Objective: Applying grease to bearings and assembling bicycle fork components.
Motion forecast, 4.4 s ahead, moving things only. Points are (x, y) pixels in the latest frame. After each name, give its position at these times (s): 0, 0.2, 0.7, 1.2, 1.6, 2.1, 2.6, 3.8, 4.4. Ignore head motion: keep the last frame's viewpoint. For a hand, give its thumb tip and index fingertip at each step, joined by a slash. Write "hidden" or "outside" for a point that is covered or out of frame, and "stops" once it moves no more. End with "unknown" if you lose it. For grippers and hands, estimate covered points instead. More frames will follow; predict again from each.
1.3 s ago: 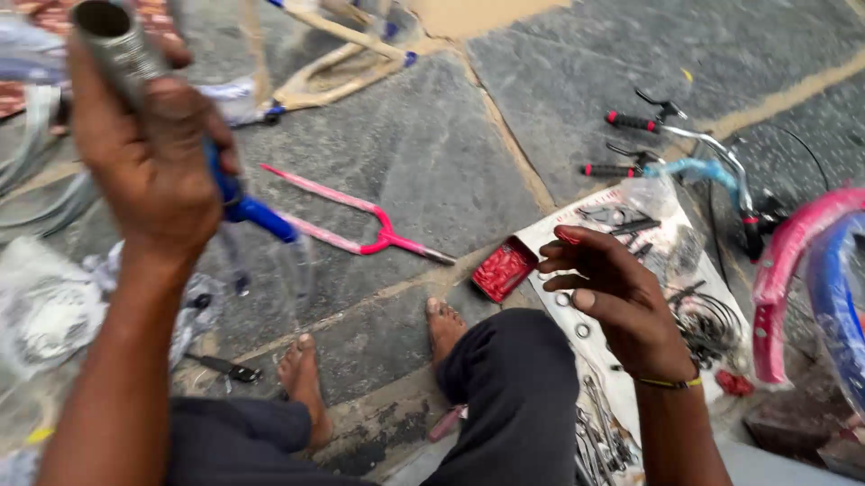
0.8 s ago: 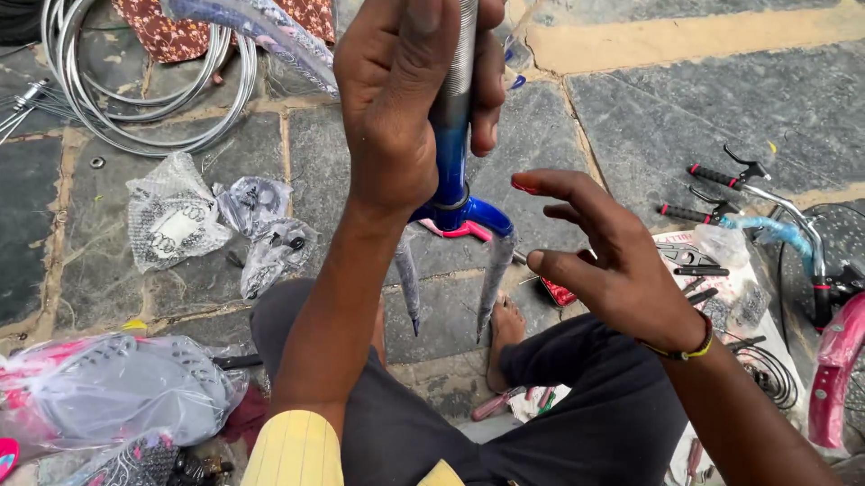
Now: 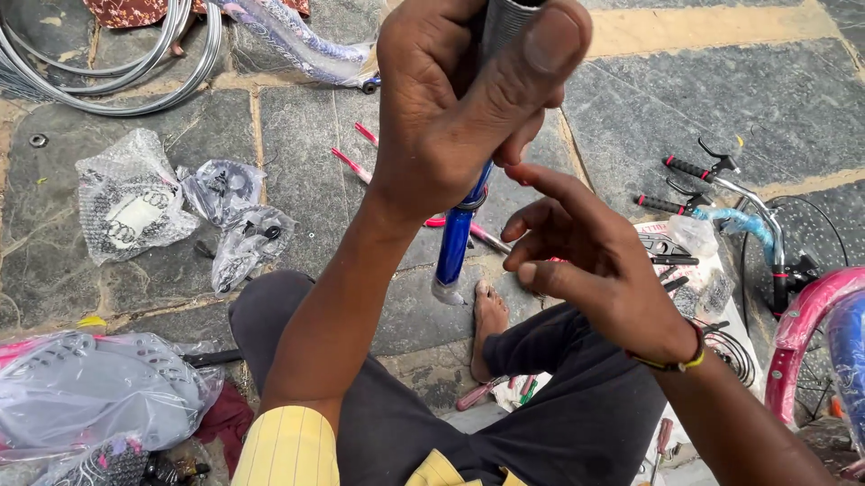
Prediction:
blue bicycle fork: (464, 205) (471, 205) (480, 214) (507, 217) (371, 244) (361, 261) (352, 278) (406, 262) (406, 273)
left hand: (525, 52)/(561, 52) (543, 34)/(592, 70) (548, 40)/(595, 69) (567, 69)/(604, 62) (361, 156)/(373, 163) unknown
right hand: (529, 270)/(513, 176) (515, 267)/(495, 171) (550, 278)/(525, 166) (507, 291)/(494, 178) (618, 254)/(626, 217) (541, 333)/(539, 304) (612, 271)/(585, 241) (442, 327)/(433, 266) (441, 308)/(422, 237)

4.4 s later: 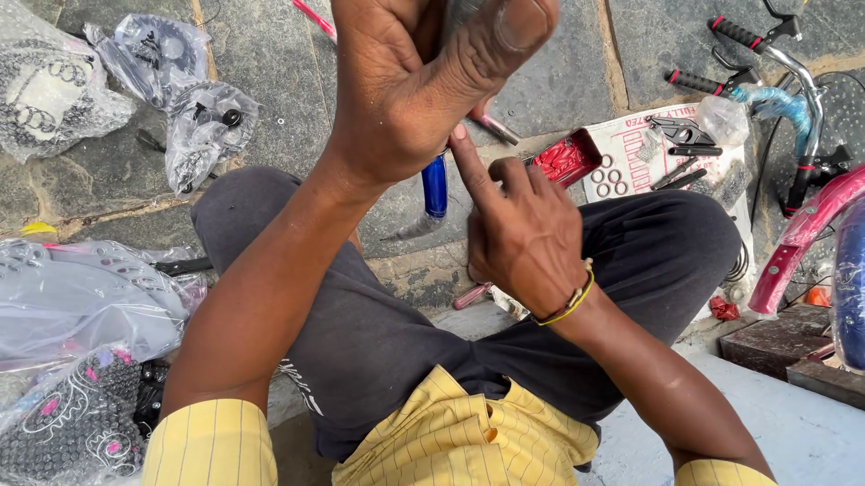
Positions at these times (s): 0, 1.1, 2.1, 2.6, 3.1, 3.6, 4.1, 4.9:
blue bicycle fork: (432, 169) (437, 160) (365, 196) (396, 171) stops
maroon cloth rag: (279, 395) (279, 395) (279, 395) (279, 395) (111, 448) outside outside outside
left hand: (504, 52)/(517, 37) (557, 87)/(503, 92) (438, 188)/(437, 167) unknown
right hand: (476, 211)/(461, 122) (712, 201)/(760, 167) (592, 375)/(606, 351) unknown

